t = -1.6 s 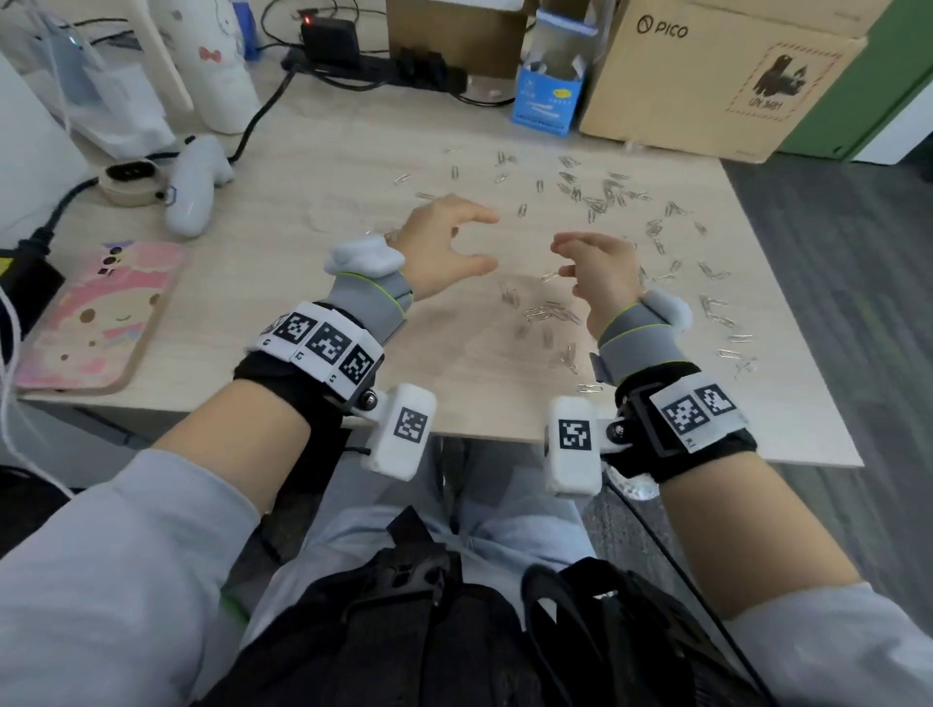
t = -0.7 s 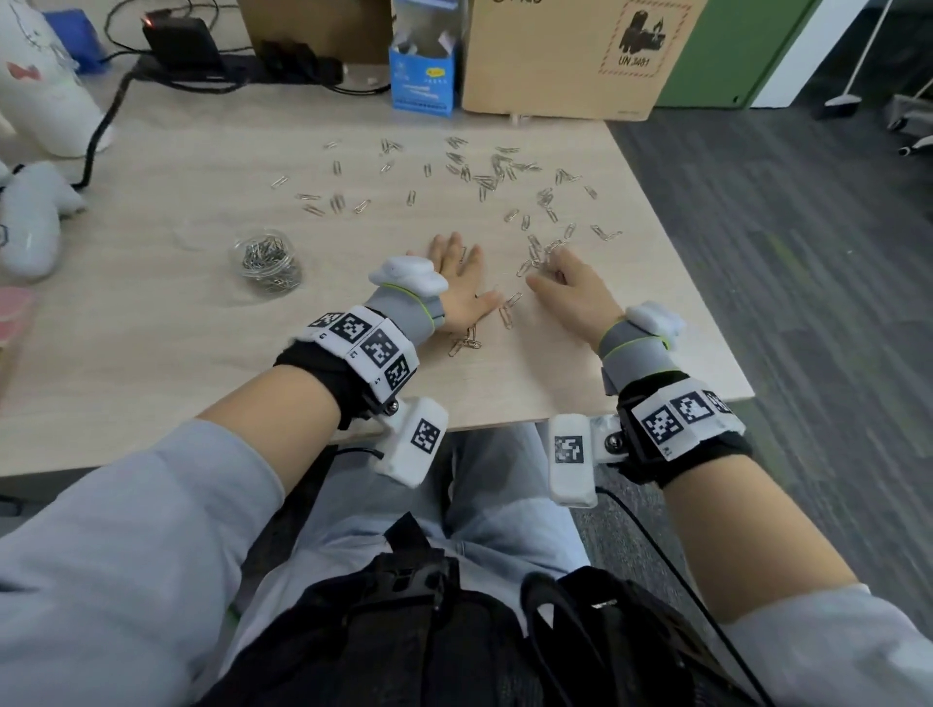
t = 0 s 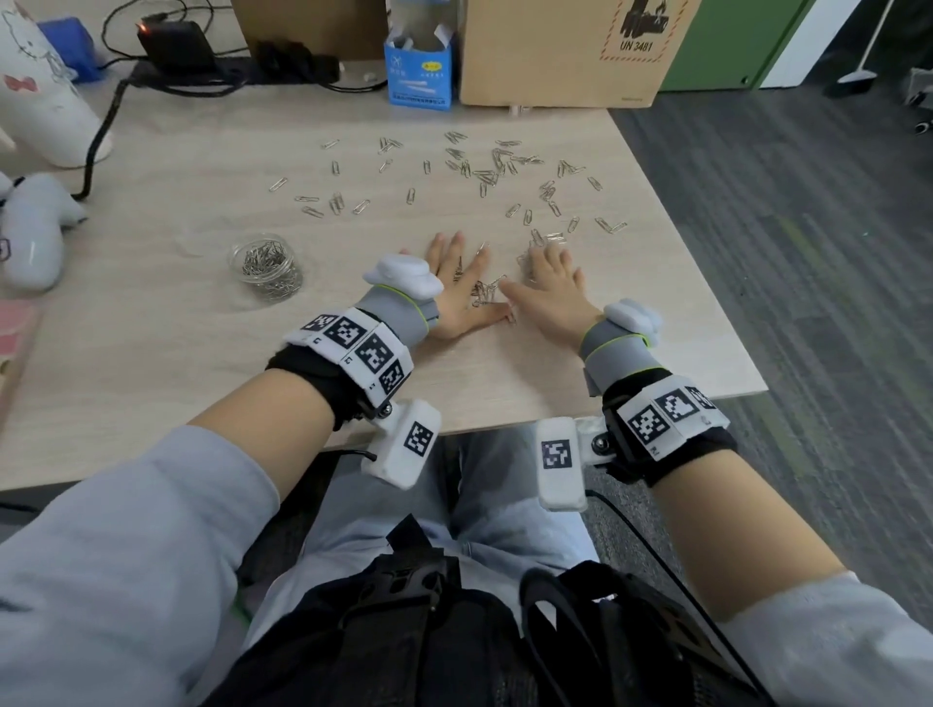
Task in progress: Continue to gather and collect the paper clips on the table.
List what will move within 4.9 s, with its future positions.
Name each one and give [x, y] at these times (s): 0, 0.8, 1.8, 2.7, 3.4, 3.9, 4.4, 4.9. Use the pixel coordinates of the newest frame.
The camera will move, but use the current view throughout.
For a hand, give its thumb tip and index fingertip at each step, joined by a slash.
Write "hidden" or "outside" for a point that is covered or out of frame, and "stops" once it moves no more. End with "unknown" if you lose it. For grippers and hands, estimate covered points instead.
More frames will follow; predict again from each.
bunch of silver paper clips: [493, 289] [496, 274] [493, 251] [488, 248] [487, 255] stops
left hand: [506, 311]/[485, 251] [465, 325]/[463, 260] [396, 206]/[336, 186] [377, 171]/[319, 159] [430, 166]/[403, 142] [463, 152]/[457, 131] [467, 187]/[471, 171] [464, 235]/[470, 222]
right hand: [501, 281]/[533, 249] [504, 313]/[543, 261] [520, 222]/[568, 203] [523, 180]/[569, 167] [489, 158]/[508, 139] [479, 152]/[477, 140] [474, 194]/[472, 170] [490, 223]/[473, 216]

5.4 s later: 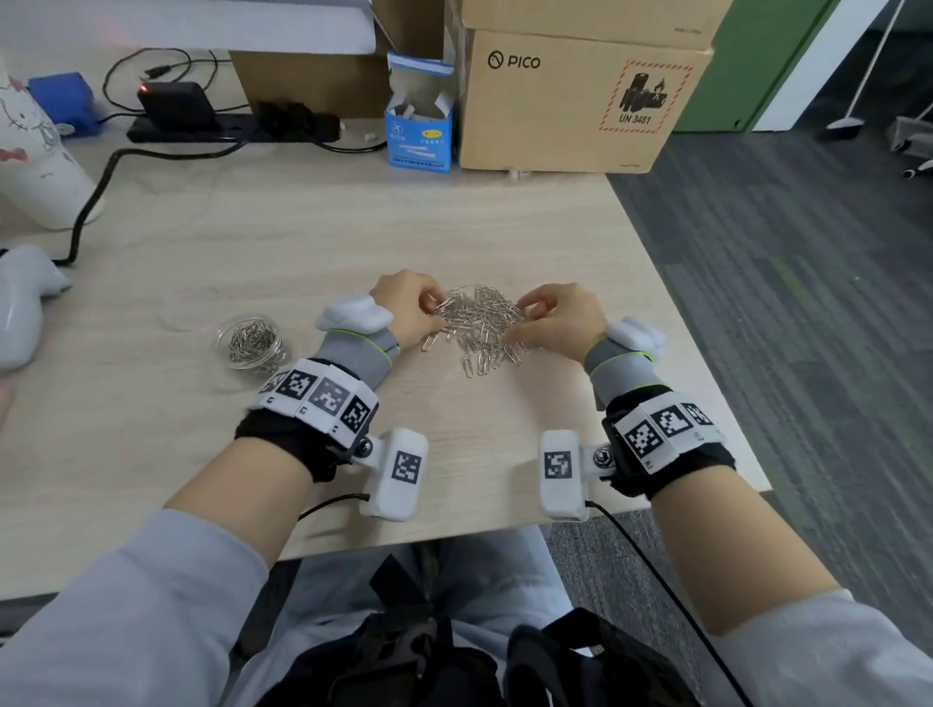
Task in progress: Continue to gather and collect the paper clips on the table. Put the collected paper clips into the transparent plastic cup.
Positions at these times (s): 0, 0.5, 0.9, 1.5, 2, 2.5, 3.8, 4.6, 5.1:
bunch of silver paper clips: [480, 325] [492, 328] [495, 329] [486, 336] [528, 326] [576, 318] [431, 308] [317, 320] [300, 316]
small transparent plastic cup: [251, 346] [251, 346] [251, 346] [251, 346] [251, 346] [251, 346] hidden [264, 331] [290, 322]
left hand: [444, 323]/[445, 302] [501, 350]/[485, 279] [500, 350]/[498, 307] [501, 303]/[495, 293] [551, 294]/[566, 276] [520, 348]/[514, 318] [371, 295]/[356, 258] [306, 362]/[306, 312] [340, 353]/[316, 311]
right hand: [504, 331]/[516, 307] [542, 352]/[550, 339] [526, 315]/[525, 313] [545, 291]/[524, 294] [552, 284]/[536, 282] [573, 291]/[552, 285] [420, 291]/[391, 285] [311, 305]/[266, 316] [317, 280]/[299, 306]

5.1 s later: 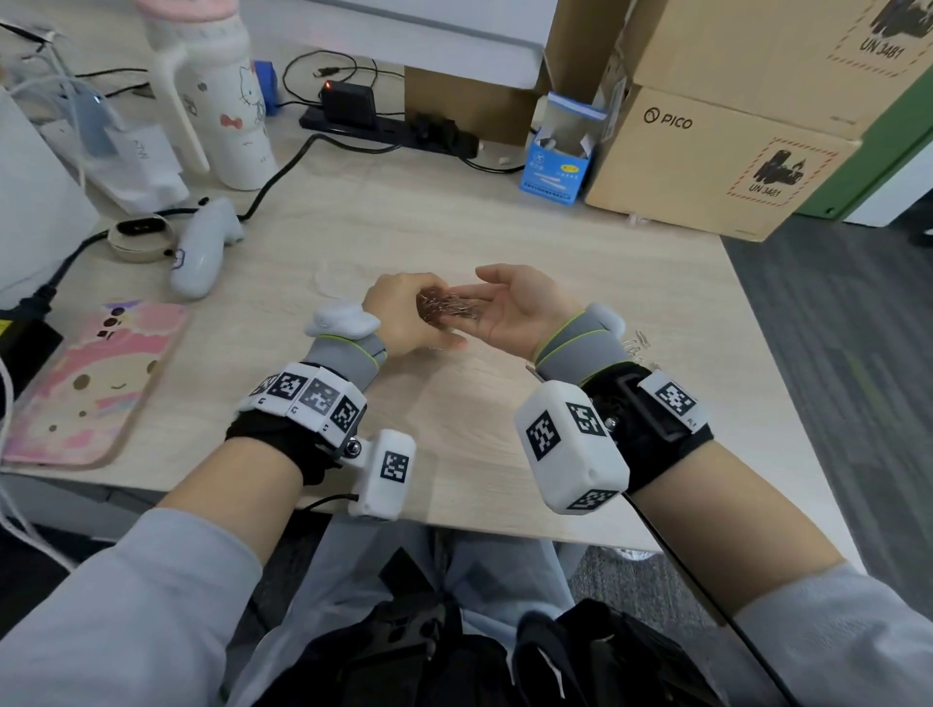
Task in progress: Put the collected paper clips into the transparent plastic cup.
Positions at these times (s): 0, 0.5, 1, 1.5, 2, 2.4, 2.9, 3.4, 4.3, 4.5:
bunch of silver paper clips: [445, 306] [426, 309] [430, 319] [430, 319] [581, 358] [596, 360] [598, 358] [597, 354] [686, 368] [690, 375]
left hand: [471, 347]/[451, 305] [462, 346]/[451, 300] [440, 317]/[433, 309] [486, 288]/[488, 276] [571, 392]/[556, 342] [589, 375]/[583, 346] [609, 400]/[599, 332] [608, 360]/[605, 342] [657, 330]/[654, 312] [654, 396]/[637, 351]
right hand: [471, 278]/[442, 297] [469, 256]/[437, 278] [492, 285]/[467, 288] [567, 292]/[551, 290] [657, 346]/[661, 327] [631, 372]/[619, 349] [635, 353]/[617, 342] [647, 364]/[633, 346] [686, 340]/[674, 335] [691, 342]/[682, 339]

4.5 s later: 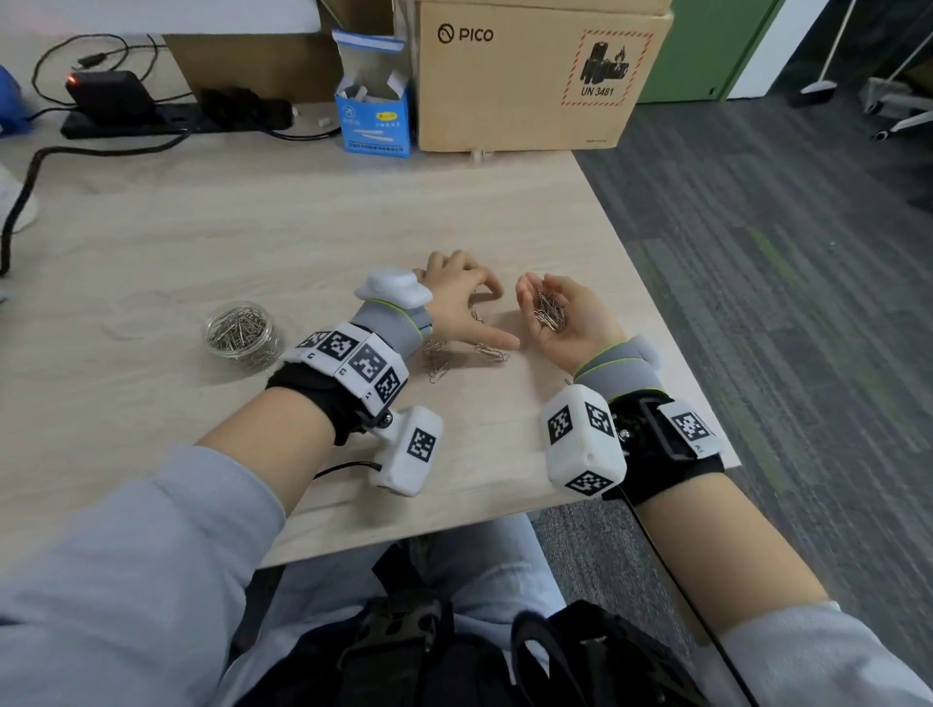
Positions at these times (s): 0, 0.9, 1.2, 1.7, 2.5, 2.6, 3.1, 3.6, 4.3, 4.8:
bunch of silver paper clips: [548, 311] [519, 315] [523, 314] [494, 309] [521, 296] [521, 298] [487, 303] [468, 308] [318, 307] [264, 311]
left hand: [515, 344]/[496, 299] [451, 362]/[446, 317] [444, 321]/[447, 310] [482, 288]/[481, 277] [494, 330]/[475, 299] [478, 332]/[468, 306] [428, 358]/[434, 327] [429, 307]/[422, 299] [224, 242]/[262, 262] [206, 259]/[265, 288]
right hand: [541, 276]/[527, 277] [515, 287]/[494, 282] [517, 287]/[496, 282] [497, 278]/[469, 286] [522, 269]/[495, 266] [519, 272]/[492, 266] [487, 279]/[456, 272] [471, 289]/[439, 284] [323, 289]/[284, 284] [271, 287]/[251, 287]

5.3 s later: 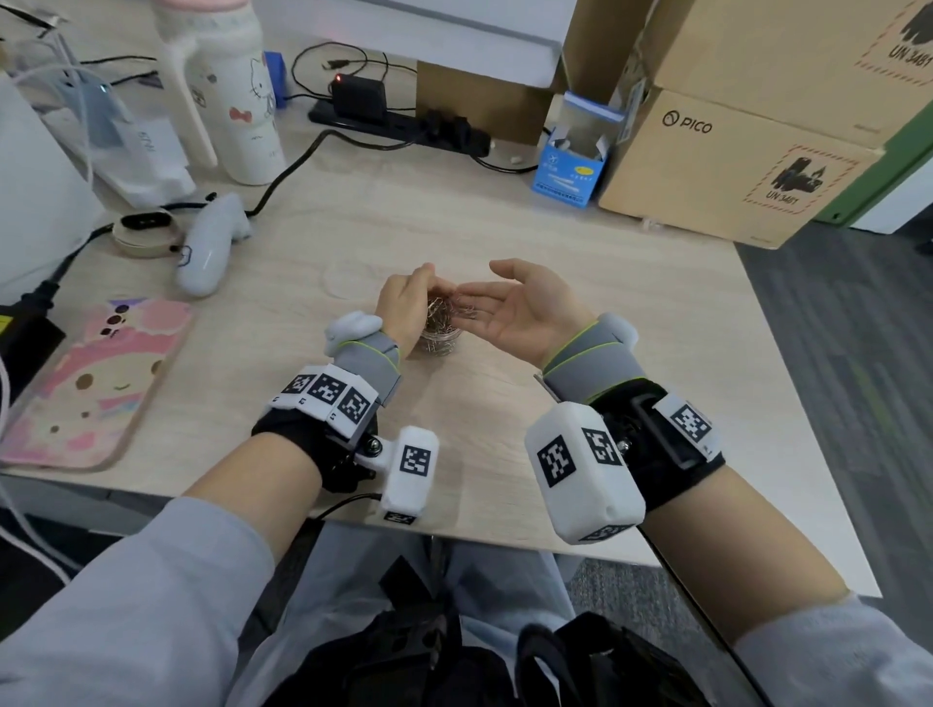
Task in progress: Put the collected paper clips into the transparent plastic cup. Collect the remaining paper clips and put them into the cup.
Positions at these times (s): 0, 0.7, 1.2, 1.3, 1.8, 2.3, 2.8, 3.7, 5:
bunch of silver paper clips: [445, 313] [437, 321] [437, 321] [437, 321] [437, 321] [603, 381] [601, 380] [588, 379] [670, 351]
left hand: [425, 264]/[458, 285] [448, 316]/[442, 292] [448, 307]/[445, 293] [448, 289]/[449, 278] [555, 331]/[569, 310] [588, 355]/[590, 336] [584, 348]/[595, 327] [561, 394]/[572, 361] [663, 359]/[664, 346]
right hand: [485, 271]/[451, 290] [466, 297]/[464, 285] [445, 307]/[467, 308] [458, 295]/[475, 301] [589, 335]/[585, 321] [655, 427]/[666, 416] [595, 393]/[620, 377] [588, 387]/[589, 368] [648, 331]/[634, 320]

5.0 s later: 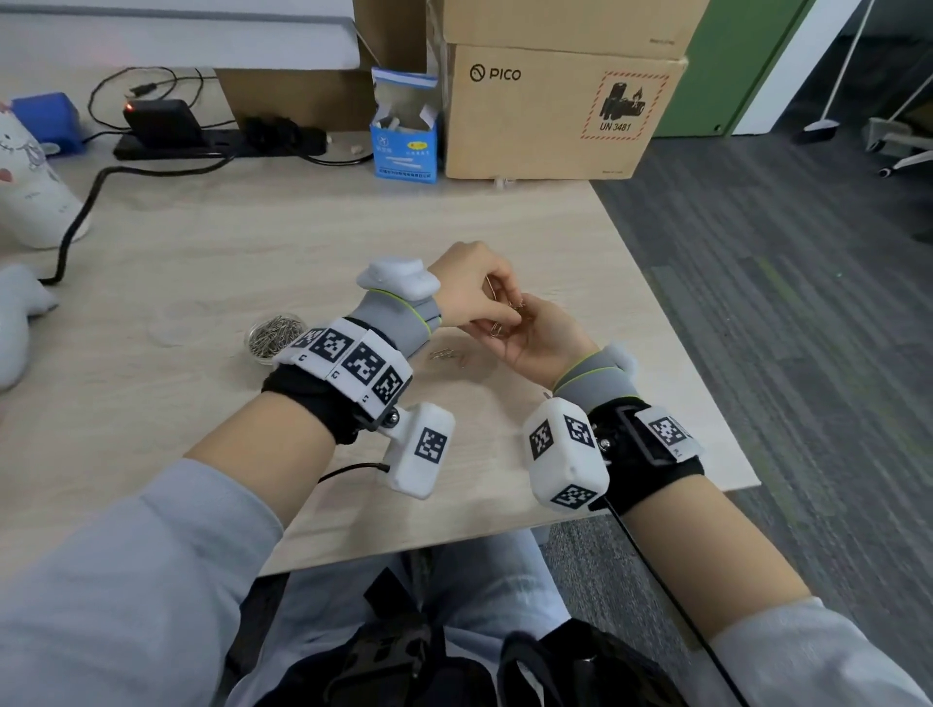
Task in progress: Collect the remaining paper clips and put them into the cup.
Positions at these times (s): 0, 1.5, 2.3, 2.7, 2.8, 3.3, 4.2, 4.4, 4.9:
bunch of silver paper clips: [496, 313] [524, 345] [528, 334] [536, 333] [541, 335] [515, 339] [315, 322] [301, 325] [283, 327]
left hand: [516, 319]/[515, 305] [464, 319]/[459, 317] [433, 339]/[425, 339] [471, 322]/[461, 314] [471, 325]/[461, 323] [471, 307]/[469, 310] [226, 268]/[292, 298] [225, 274]/[294, 296] [228, 280]/[292, 294]
right hand: [499, 294]/[475, 288] [520, 311]/[488, 316] [519, 307]/[488, 303] [527, 307]/[497, 302] [531, 307]/[499, 303] [509, 308]/[475, 311] [312, 281]/[273, 305] [303, 282]/[265, 312] [298, 277]/[278, 296]

